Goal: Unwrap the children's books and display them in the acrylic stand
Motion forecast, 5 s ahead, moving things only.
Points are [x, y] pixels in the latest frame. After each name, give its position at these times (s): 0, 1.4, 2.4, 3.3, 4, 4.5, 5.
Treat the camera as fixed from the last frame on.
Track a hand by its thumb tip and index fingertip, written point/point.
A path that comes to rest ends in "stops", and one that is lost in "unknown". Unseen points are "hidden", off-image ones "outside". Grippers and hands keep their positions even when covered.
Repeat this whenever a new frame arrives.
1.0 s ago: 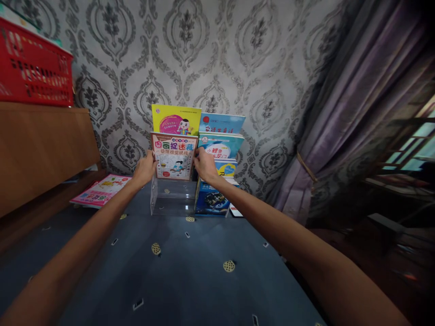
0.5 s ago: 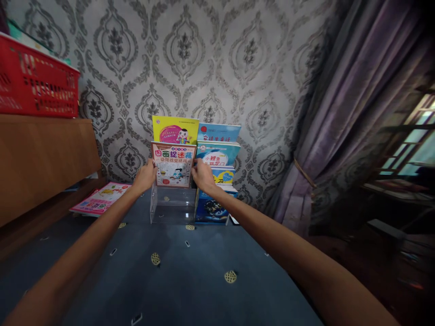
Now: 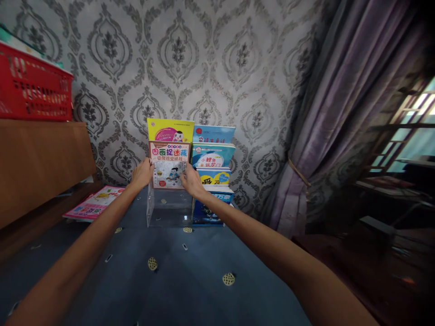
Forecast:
left hand: [153, 165]/[151, 164] [154, 143]/[156, 141] unknown

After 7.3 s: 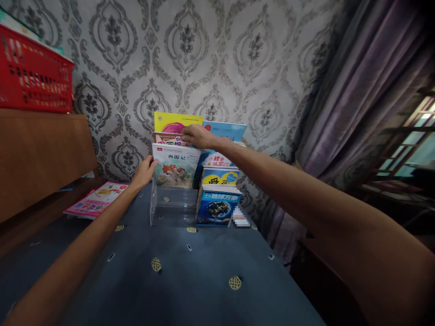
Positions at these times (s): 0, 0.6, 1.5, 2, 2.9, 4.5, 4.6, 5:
right hand: [183, 137]/[185, 143] [184, 143]/[180, 140] [190, 144]/[184, 142] [193, 145]/[184, 141] [192, 146]/[186, 140] outside outside [143, 316]/outside

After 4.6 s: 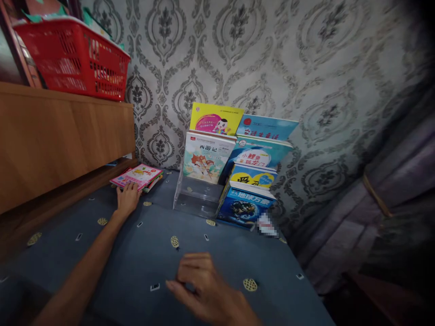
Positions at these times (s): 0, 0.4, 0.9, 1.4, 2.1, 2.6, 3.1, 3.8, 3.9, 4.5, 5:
pink picture puzzle book: [137, 177] [137, 176] [137, 179] [143, 187] [162, 231] [161, 238] [196, 264] [192, 274] [194, 283] [199, 274] [200, 276]
left hand: [139, 190]/[138, 186] [139, 188]/[137, 188] [138, 192]/[134, 192] [151, 200]/[146, 202] [192, 246]/[186, 249] [183, 237]/[188, 232] [177, 231]/[175, 235] [174, 248]/[163, 257] [179, 259]/[165, 266] [184, 233]/[187, 227] [185, 233]/[184, 229]
right hand: [168, 284]/[185, 303] [162, 277]/[174, 292] [162, 279]/[174, 292] [170, 267]/[172, 274] [199, 234]/[185, 238] [186, 246]/[184, 240] [220, 230]/[221, 230] [220, 234]/[218, 231] [219, 233]/[217, 230] [211, 218]/[208, 217] [203, 247]/[202, 231]

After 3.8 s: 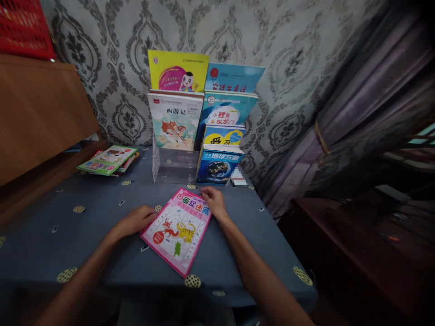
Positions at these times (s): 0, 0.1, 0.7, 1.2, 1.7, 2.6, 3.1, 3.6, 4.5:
pink picture puzzle book: [178, 229] [181, 235] [185, 228] [186, 229] [185, 228] [185, 228] [186, 226] [186, 224] [183, 217]
left hand: [159, 214]/[150, 224] [164, 221]/[153, 230] [168, 200]/[171, 195] [168, 200]/[169, 197] [168, 196]/[170, 196] [169, 198]/[170, 197] [199, 251]/[209, 248] [198, 268]/[210, 258] [171, 207]/[172, 197]
right hand: [201, 194]/[199, 192] [200, 193]/[198, 191] [192, 182]/[189, 182] [187, 207]/[185, 195] [195, 208]/[190, 199] [196, 205]/[192, 195] [199, 203]/[192, 195] [197, 203]/[193, 196] [169, 242]/[166, 222]

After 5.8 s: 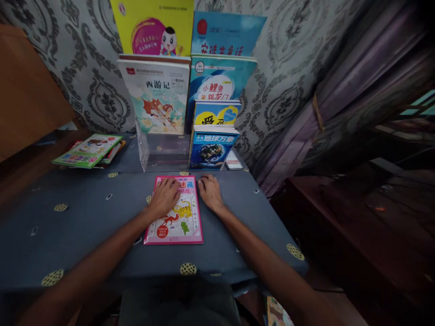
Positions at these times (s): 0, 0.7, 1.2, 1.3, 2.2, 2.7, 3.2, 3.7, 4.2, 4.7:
pink picture puzzle book: [175, 209] [175, 209] [173, 214] [173, 214] [156, 214] [155, 214] [157, 212] [156, 212] [153, 210] [152, 210]
left hand: [180, 191]/[181, 187] [180, 192]/[183, 187] [181, 194]/[184, 190] [181, 194]/[184, 190] [184, 199]/[190, 191] [183, 198]/[189, 189] [179, 192]/[184, 185] [178, 192]/[183, 185] [184, 204]/[181, 192] [183, 202]/[182, 192]
right hand: [199, 181]/[196, 183] [195, 180]/[194, 183] [195, 182]/[193, 178] [195, 183]/[193, 179] [194, 188]/[189, 186] [192, 192]/[188, 193] [179, 209]/[179, 209] [159, 251]/[154, 249] [172, 225]/[170, 229] [193, 196]/[191, 196]

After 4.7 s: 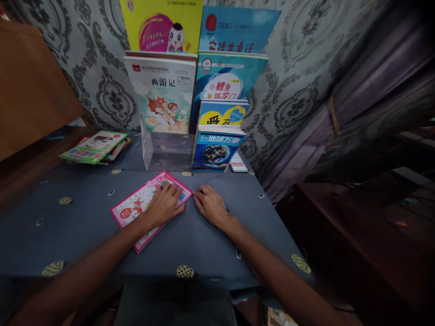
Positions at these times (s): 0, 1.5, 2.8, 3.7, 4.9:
pink picture puzzle book: [152, 208] [135, 205] [137, 206] [156, 208] [149, 214]
left hand: [183, 203]/[183, 192] [146, 192]/[148, 182] [133, 186]/[129, 178] [125, 218]/[134, 217] [162, 185]/[170, 180]
right hand: [194, 197]/[191, 196] [174, 193]/[168, 186] [151, 220]/[149, 214] [161, 202]/[159, 193] [177, 192]/[169, 186]

